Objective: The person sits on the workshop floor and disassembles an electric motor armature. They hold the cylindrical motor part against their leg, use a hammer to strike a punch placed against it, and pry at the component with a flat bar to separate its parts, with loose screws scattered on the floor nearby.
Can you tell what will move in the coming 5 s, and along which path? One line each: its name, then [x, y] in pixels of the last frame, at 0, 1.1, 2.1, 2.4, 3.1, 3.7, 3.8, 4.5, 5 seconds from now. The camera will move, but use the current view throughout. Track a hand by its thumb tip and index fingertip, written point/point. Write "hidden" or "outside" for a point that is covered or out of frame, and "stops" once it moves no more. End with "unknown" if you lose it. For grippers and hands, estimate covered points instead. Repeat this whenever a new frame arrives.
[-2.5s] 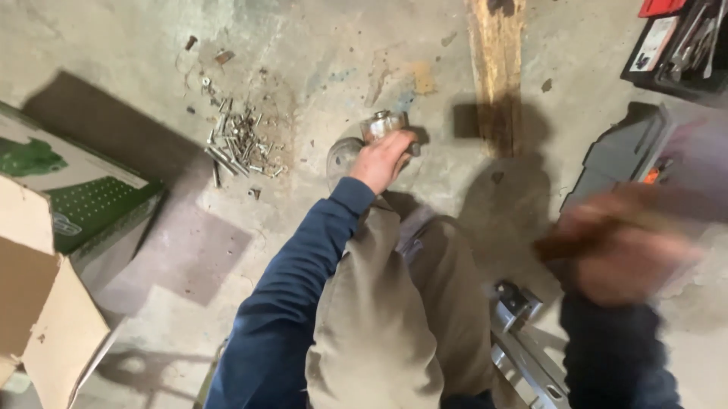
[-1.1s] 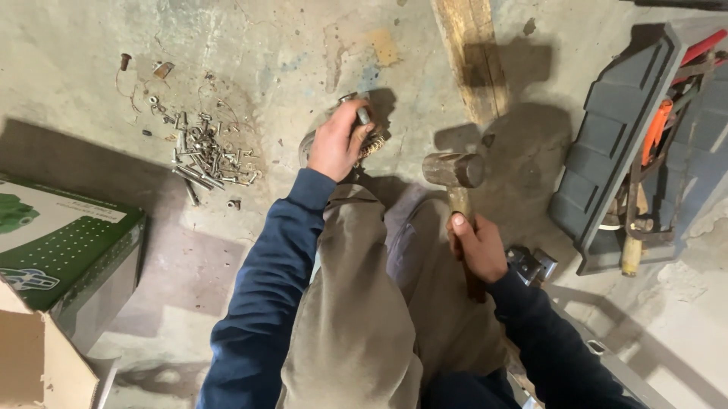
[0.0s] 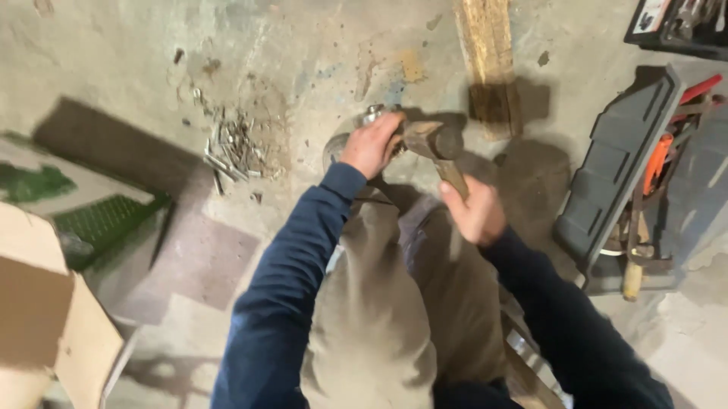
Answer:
wooden-handled club hammer: [447, 168] [485, 216] [481, 161] [637, 256] [495, 229] [472, 225] [466, 224] [631, 316] [463, 240]
steel chisel: hidden [392, 141] [401, 153] [407, 150] [384, 133] [397, 157] [397, 159] [408, 163] [394, 169]
left hand: [404, 141]/[405, 123] [399, 149]/[398, 130] [396, 156]/[398, 141] [401, 158]/[406, 140] [394, 141]/[390, 124] [394, 162]/[402, 144] [393, 161]/[402, 143] [401, 167]/[406, 152] [389, 170]/[395, 153]
right hand: [457, 192]/[464, 198] [482, 223]/[469, 241] [469, 202]/[477, 192] [451, 207]/[464, 205] [493, 235]/[481, 251] [468, 242]/[464, 257] [461, 238]/[460, 253] [569, 280]/[552, 262] [457, 253]/[461, 248]

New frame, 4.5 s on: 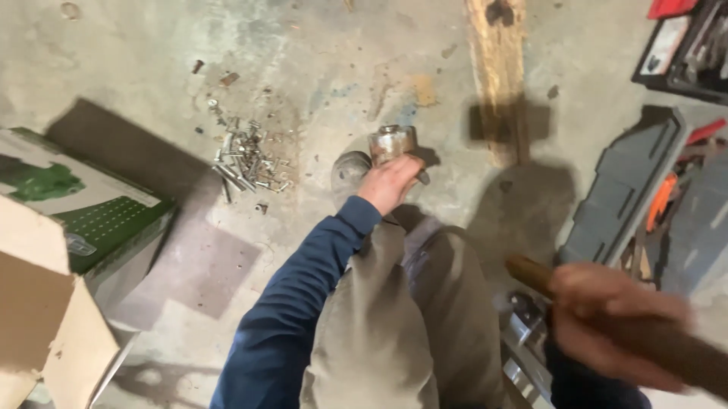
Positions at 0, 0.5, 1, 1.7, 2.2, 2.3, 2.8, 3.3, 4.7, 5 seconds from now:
wooden-handled club hammer: [648, 341] [477, 253] [471, 241] [497, 208] [538, 195] stops
steel chisel: [422, 176] [408, 181] [379, 140] [390, 171] [399, 170] [404, 172] [400, 147] [479, 130] [483, 122] [484, 128]
cylindrical motor part with copper windings: [394, 148] [394, 148] [394, 148] [399, 155] [409, 168] [410, 170] [400, 177] [421, 162] [426, 170] [430, 163]
left hand: [414, 179]/[420, 165] [402, 181]/[409, 166] [393, 146]/[389, 134] [395, 195]/[395, 128] [415, 190]/[404, 135] [424, 186]/[402, 136] [418, 155]/[406, 136] [475, 140]/[476, 121] [482, 130]/[492, 122] [480, 136]/[492, 129]
right hand: [584, 300]/[567, 282] [469, 267]/[473, 260] [464, 255]/[471, 262] [489, 223]/[509, 219] [405, 209]/[431, 166] [408, 206]/[430, 165] [409, 200]/[428, 169] [411, 184]/[446, 164] [430, 171]/[450, 163] [432, 165]/[450, 162]

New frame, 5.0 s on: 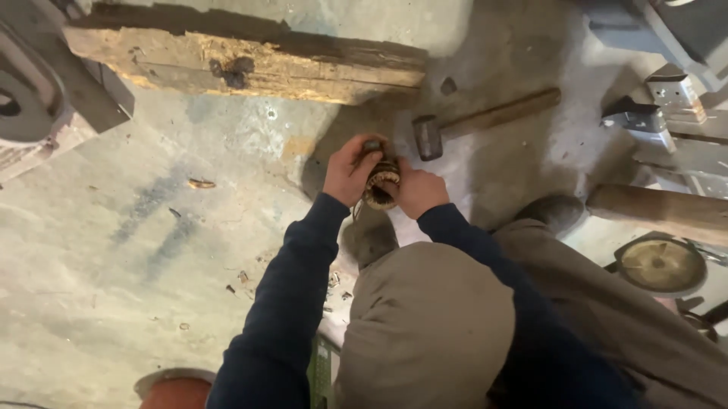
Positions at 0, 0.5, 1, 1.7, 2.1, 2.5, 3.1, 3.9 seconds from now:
wooden-handled club hammer: [480, 120] [480, 120] [480, 120] [449, 161] [422, 166] [438, 182] [476, 155] [464, 191]
steel chisel: [372, 147] [373, 151] [379, 163] [391, 161] [395, 159] [400, 178] [400, 194] [407, 196]
cylindrical motor part with copper windings: [382, 186] [388, 181] [396, 188] [328, 242] stops
left hand: [375, 155]/[379, 140] [388, 153]/[383, 146] [389, 161]/[371, 150] [401, 165]/[386, 160] [404, 169]/[391, 163] [406, 189]/[394, 183] [406, 200]/[392, 195] [410, 203]/[399, 197]
right hand: [385, 187]/[401, 164] [390, 185]/[397, 166] [390, 195]/[395, 160] [466, 183]/[470, 164] [435, 188]/[445, 149] [453, 217]/[457, 190] [476, 191]/[495, 157] [501, 192]/[503, 186]

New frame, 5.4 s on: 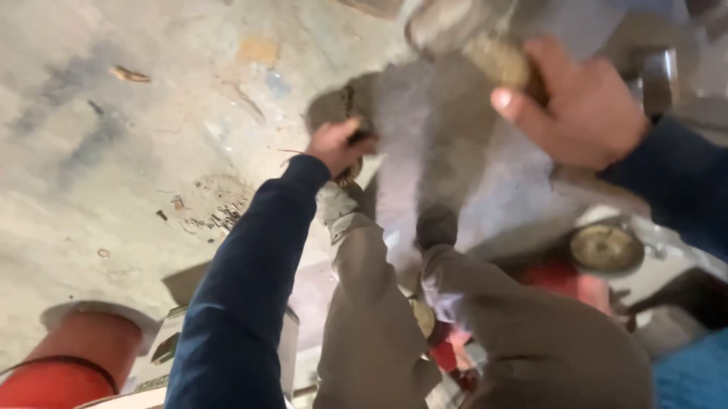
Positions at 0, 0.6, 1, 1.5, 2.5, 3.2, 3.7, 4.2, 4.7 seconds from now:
wooden-handled club hammer: [498, 59] [430, 96] [433, 107] [430, 108] [437, 103] [439, 103] [438, 96] [360, 128] [539, 31]
steel chisel: [359, 135] [267, 122] [293, 98] [284, 108] [268, 145] [305, 110] [310, 119] [318, 132] [328, 129]
left hand: [374, 140]/[364, 128] [265, 114]/[276, 115] [307, 100]/[301, 96] [295, 107]/[297, 107] [256, 142]/[262, 137] [316, 113]/[305, 104] [324, 123]/[315, 116] [333, 134]/[319, 123] [337, 137]/[322, 127]
right hand: [498, 109]/[519, 71] [425, 111]/[435, 111] [428, 121]/[439, 128] [426, 124]/[439, 130] [432, 120]/[443, 125] [435, 120]/[445, 125] [436, 116]/[446, 121] [369, 150]/[372, 116] [416, 132]/[437, 117]

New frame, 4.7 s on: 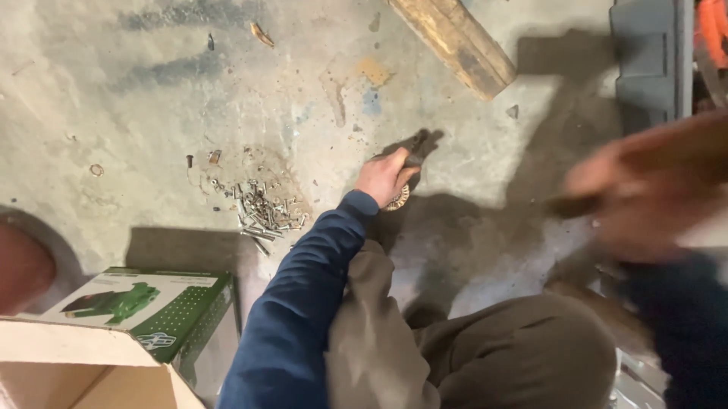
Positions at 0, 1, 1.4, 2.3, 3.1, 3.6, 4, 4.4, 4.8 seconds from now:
wooden-handled club hammer: [665, 148] [704, 82] [525, 164] [514, 172] [620, 136] [673, 189] [613, 141] [593, 158] [561, 165]
steel chisel: [411, 160] [408, 157] [395, 134] [428, 148] [426, 156] [429, 165] [414, 159] [404, 147] [410, 156]
left hand: [415, 170]/[406, 157] [414, 165]/[404, 154] [409, 140]/[403, 137] [445, 157]/[429, 160] [441, 163]/[435, 147] [439, 170]/[433, 154] [430, 167]/[424, 156] [424, 136]/[415, 147] [433, 154]/[422, 158]
right hand: [519, 189]/[543, 183] [630, 108]/[630, 110] [518, 177]/[520, 180] [511, 188]/[523, 191] [576, 165]/[574, 160] [576, 184]/[580, 201] [592, 180]/[592, 180] [587, 178]/[585, 171] [551, 182]/[545, 180]

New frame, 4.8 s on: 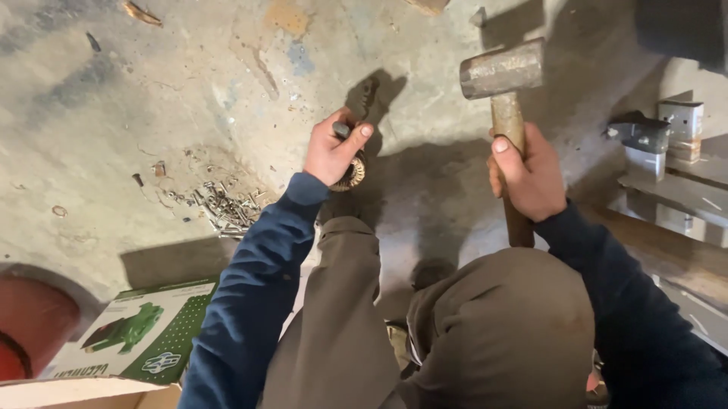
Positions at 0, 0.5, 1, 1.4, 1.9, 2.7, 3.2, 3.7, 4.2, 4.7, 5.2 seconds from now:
wooden-handled club hammer: [508, 119] [408, 149] [566, 160] [637, 123] [636, 137] [450, 174] [466, 171] [436, 183] [435, 191] [436, 193] [456, 124]
steel chisel: [344, 132] [354, 142] [364, 150] [363, 146] [368, 147] [385, 183] [301, 121] [276, 134] [291, 126] [324, 141] [362, 153]
left hand: [368, 125]/[358, 131] [372, 143]/[369, 131] [377, 151]/[377, 140] [378, 152]/[375, 142] [379, 157]/[371, 147] [387, 181]/[375, 167] [323, 118]/[328, 114] [304, 130]/[299, 118] [295, 115]/[295, 108] [351, 136]/[340, 137] [369, 152]/[358, 148]
right hand: [498, 142]/[493, 138] [418, 173]/[426, 142] [422, 187]/[432, 162] [554, 167]/[559, 152] [587, 153]/[572, 168] [448, 187]/[457, 174] [459, 188]/[458, 188] [434, 199]/[442, 195] [437, 211]/[448, 192] [437, 210]/[447, 198] [447, 167]/[461, 125]

